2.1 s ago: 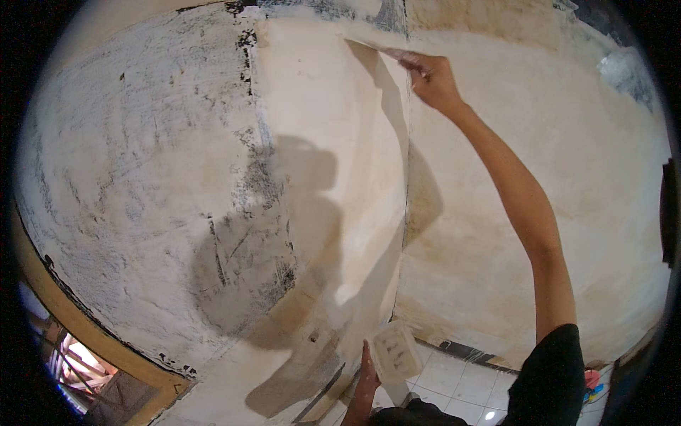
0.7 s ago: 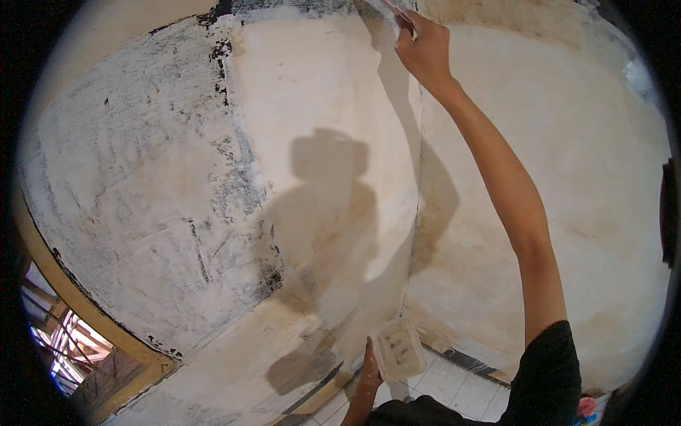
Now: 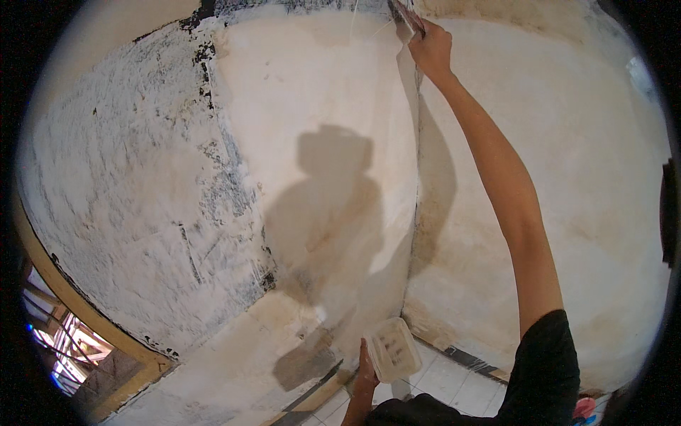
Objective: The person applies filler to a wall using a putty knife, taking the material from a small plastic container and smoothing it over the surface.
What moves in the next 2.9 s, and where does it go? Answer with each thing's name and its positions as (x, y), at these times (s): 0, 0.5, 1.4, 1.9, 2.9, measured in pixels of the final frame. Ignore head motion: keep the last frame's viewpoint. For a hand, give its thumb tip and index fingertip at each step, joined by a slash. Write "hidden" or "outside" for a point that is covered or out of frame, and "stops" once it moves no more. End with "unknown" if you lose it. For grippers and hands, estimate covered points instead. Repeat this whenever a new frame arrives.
red plastic putty knife: (406, 16) (391, 42) (283, 78) (322, 24) (270, 136)
right hand: (415, 29)/(413, 20) (411, 65)/(395, 50) (314, 124)/(302, 115) (339, 51)/(325, 37) (315, 163)/(283, 144)

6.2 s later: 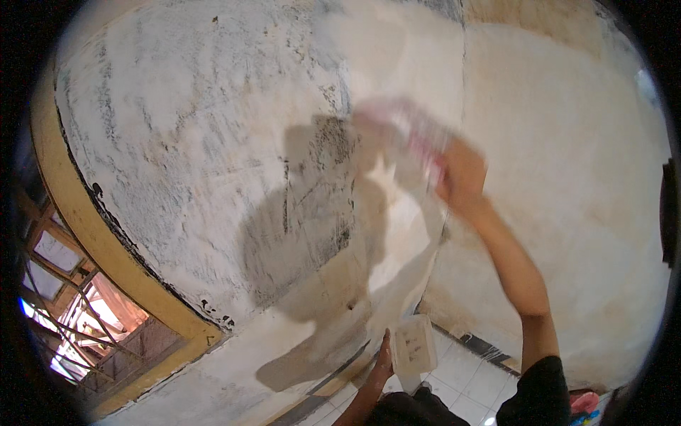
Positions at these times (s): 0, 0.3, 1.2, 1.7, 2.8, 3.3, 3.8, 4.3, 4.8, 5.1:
red plastic putty knife: (404, 128) (365, 92) (449, 337) (443, 343) (472, 285) outside (415, 58) (370, 183) (381, 94) (419, 34)
small plastic filler container: hidden (413, 349) (434, 339) (441, 344) (431, 355) (417, 350) stops
right hand: (427, 140)/(412, 117) (389, 135)/(376, 115) (456, 338)/(457, 329) (451, 345)/(450, 336) (488, 287)/(477, 286) (428, 21)/(421, 1) (451, 95)/(427, 71) (415, 186)/(395, 164) (420, 138)/(400, 120) (452, 79)/(438, 55)

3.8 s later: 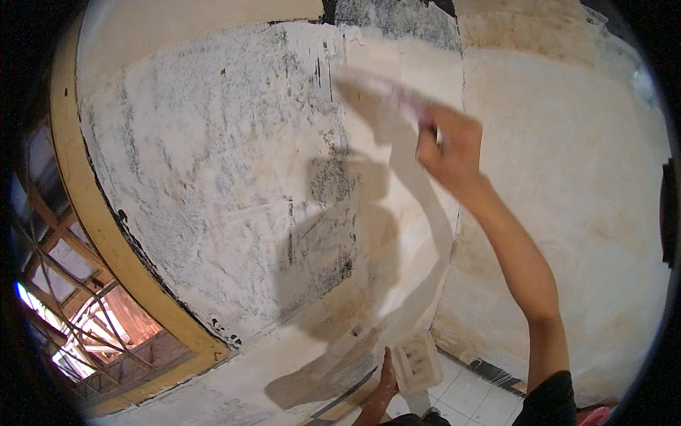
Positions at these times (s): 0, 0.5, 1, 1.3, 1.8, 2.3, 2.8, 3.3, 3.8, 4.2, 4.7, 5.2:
red plastic putty knife: (385, 92) (351, 207) (358, 126) (388, 69) (365, 166) (335, 187) (336, 238) (352, 191) (369, 117) (383, 210) (333, 231) (391, 49)
small plastic filler container: (416, 362) (412, 364) (412, 367) (414, 367) (407, 367) (409, 367) hidden hidden hidden (408, 375) stops
left hand: (396, 349)/(415, 349) (386, 352)/(406, 351) (389, 353)/(409, 352) (385, 354)/(406, 353) stops
right hand: (421, 122)/(396, 102) (393, 208)/(372, 189) (396, 163)/(376, 149) (421, 107)/(406, 86) (409, 186)/(383, 167) (382, 206)/(358, 184) (365, 269)/(351, 245) (376, 239)/(367, 217) (393, 174)/(375, 151) (404, 232)/(391, 209) (379, 234)/(355, 217) (403, 75)/(393, 59)

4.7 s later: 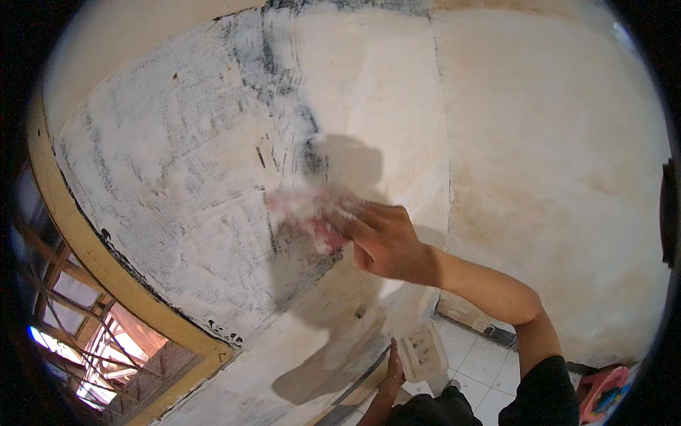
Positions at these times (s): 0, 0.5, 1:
red plastic putty knife: (314, 215) (349, 19) (363, 101)
right hand: (363, 212)/(334, 197) (366, 43)/(354, 29) (393, 136)/(373, 108)

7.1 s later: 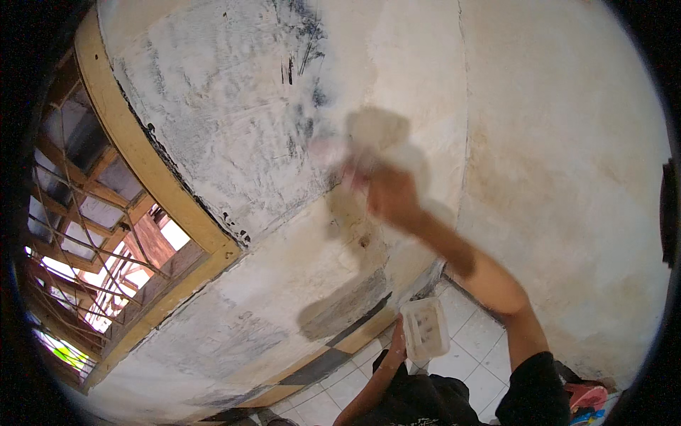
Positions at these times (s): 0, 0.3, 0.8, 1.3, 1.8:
red plastic putty knife: (340, 160) outside (393, 68) (353, 166) (363, 176)
right hand: (367, 179)/(354, 156) (384, 4)/outside (405, 111)/(395, 88) (373, 210)/(365, 192) (376, 215)/(372, 201)

